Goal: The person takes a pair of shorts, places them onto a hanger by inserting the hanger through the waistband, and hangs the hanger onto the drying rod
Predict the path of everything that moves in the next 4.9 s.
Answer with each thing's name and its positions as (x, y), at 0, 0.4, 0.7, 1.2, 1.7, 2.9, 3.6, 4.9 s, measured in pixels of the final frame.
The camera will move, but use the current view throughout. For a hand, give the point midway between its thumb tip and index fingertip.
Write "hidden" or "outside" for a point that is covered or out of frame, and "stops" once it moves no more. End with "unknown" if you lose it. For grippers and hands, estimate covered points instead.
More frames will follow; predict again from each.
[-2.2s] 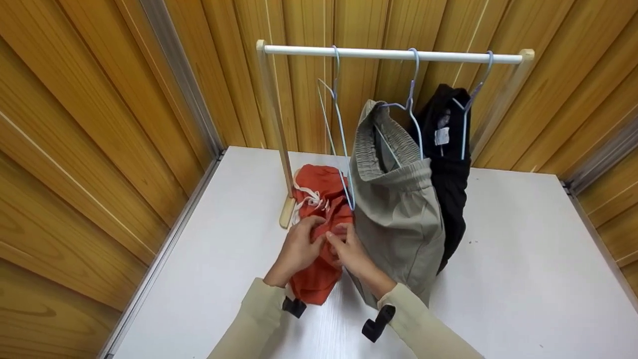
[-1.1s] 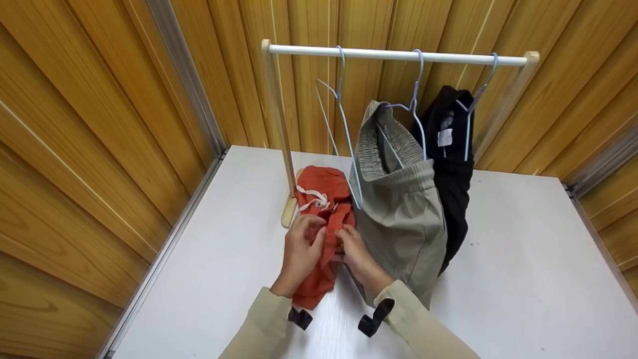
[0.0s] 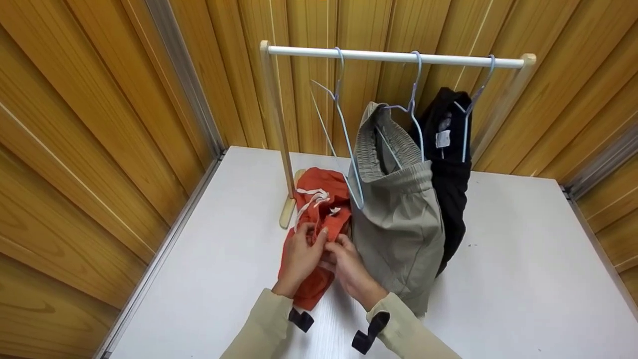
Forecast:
red-orange drawstring shorts: (321, 227) (322, 227) (321, 230) (319, 236) (317, 245) (320, 247) (333, 257) (339, 263)
left hand: (329, 231) (324, 230) (318, 222) (318, 215) (329, 222) (290, 209) (291, 207) (313, 228)
right hand: (329, 242) (328, 247) (339, 241) (349, 237) (350, 243) (388, 232) (410, 237) (415, 236)

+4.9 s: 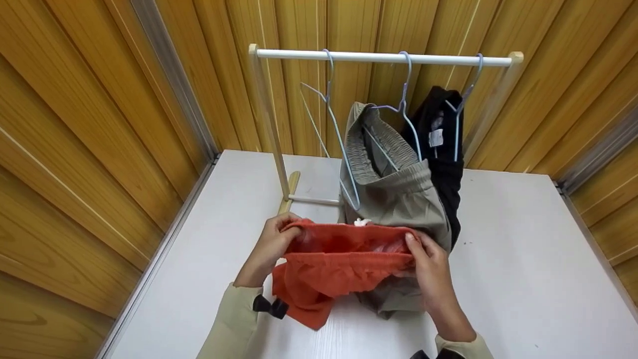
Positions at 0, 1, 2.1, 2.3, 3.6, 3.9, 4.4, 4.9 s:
red-orange drawstring shorts: (334, 265) (326, 268) (317, 270) stops
light blue wire hanger: (330, 132) (330, 132) (330, 132) (330, 132) (334, 131) (334, 123) (341, 118) (348, 123)
right hand: (409, 237) (379, 254) (366, 208) (362, 198) (356, 179) (357, 177) (365, 179) (379, 186)

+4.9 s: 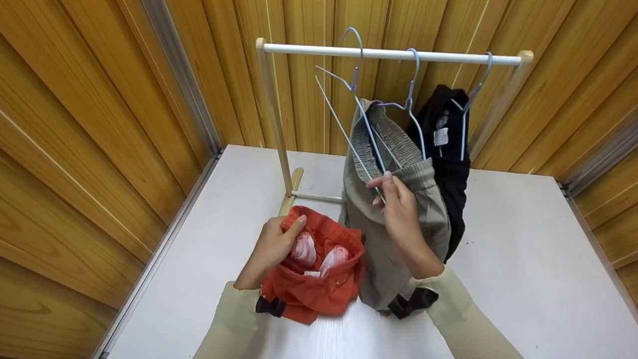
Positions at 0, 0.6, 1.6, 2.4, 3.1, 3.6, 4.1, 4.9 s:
red-orange drawstring shorts: (315, 265) (316, 265) (318, 268) (317, 267) (315, 265) (317, 266) (322, 269) (326, 276)
light blue wire hanger: (354, 120) (365, 124) (364, 160) (368, 198) (387, 227) (371, 250) (357, 245) (341, 248)
left hand: (312, 228) (304, 228) (305, 231) (304, 220) (301, 212) (308, 215) (317, 220) (335, 227)
right hand: (384, 183) (401, 197) (434, 234) (459, 252) (492, 276) (484, 286) (461, 285) (432, 285)

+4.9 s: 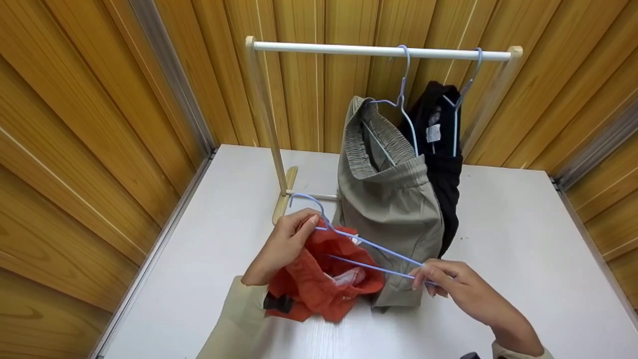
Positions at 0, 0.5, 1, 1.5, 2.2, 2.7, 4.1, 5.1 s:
red-orange drawstring shorts: (321, 274) (319, 274) (318, 275) (315, 274) (322, 274) (324, 273) (352, 282) (351, 282)
light blue wire hanger: (335, 246) (330, 248) (324, 248) (313, 246) (316, 240) (316, 239) (315, 241) (318, 251)
left hand: (328, 225) (333, 232) (338, 242) (327, 235) (325, 224) (323, 222) (318, 225) (323, 239)
right hand: (426, 281) (424, 282) (418, 283) (407, 283) (388, 274) (365, 273) (431, 258) (445, 249)

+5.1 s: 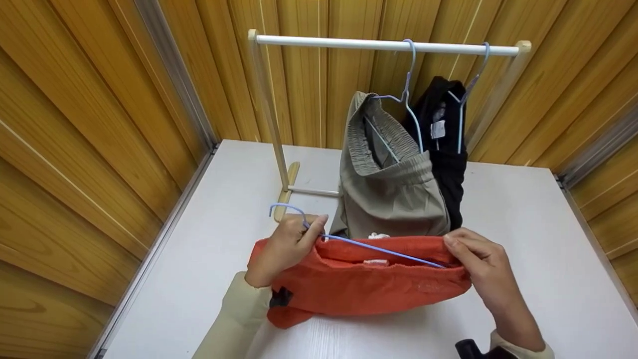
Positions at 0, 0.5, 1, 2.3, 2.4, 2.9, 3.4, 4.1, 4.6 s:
red-orange drawstring shorts: (354, 279) (352, 273) (335, 273) (338, 265) (338, 261) (345, 254) (352, 254) (345, 261) (342, 257)
light blue wire hanger: (321, 247) (331, 253) (332, 251) (337, 243) (339, 239) (351, 230) (347, 231) (338, 239) (329, 235)
left hand: (326, 235) (343, 245) (340, 233) (337, 224) (331, 221) (313, 211) (325, 216) (318, 222) (307, 218)
right hand: (448, 247) (439, 241) (399, 263) (394, 254) (397, 252) (410, 242) (408, 247) (426, 248) (457, 250)

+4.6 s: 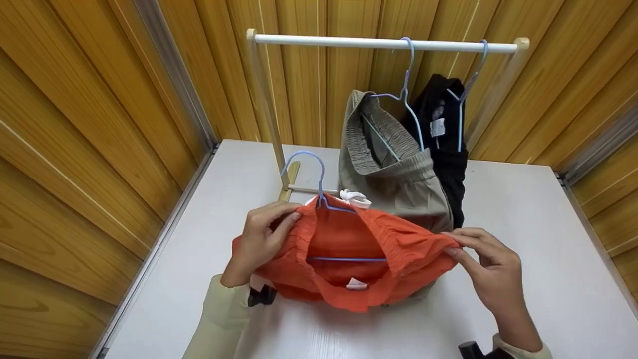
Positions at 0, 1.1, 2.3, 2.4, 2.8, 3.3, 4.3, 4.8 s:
red-orange drawstring shorts: (341, 255) (334, 248) (344, 247) (349, 241) (362, 213) (363, 184) (340, 156) (330, 161)
light blue wire hanger: (328, 233) (320, 228) (337, 221) (346, 215) (362, 184) (362, 146) (331, 114) (320, 121)
left hand: (307, 216) (297, 215) (315, 201) (316, 198) (335, 200) (336, 207) (323, 213) (323, 213)
right hand: (456, 248) (433, 232) (413, 255) (417, 252) (429, 227) (415, 190) (367, 144) (353, 152)

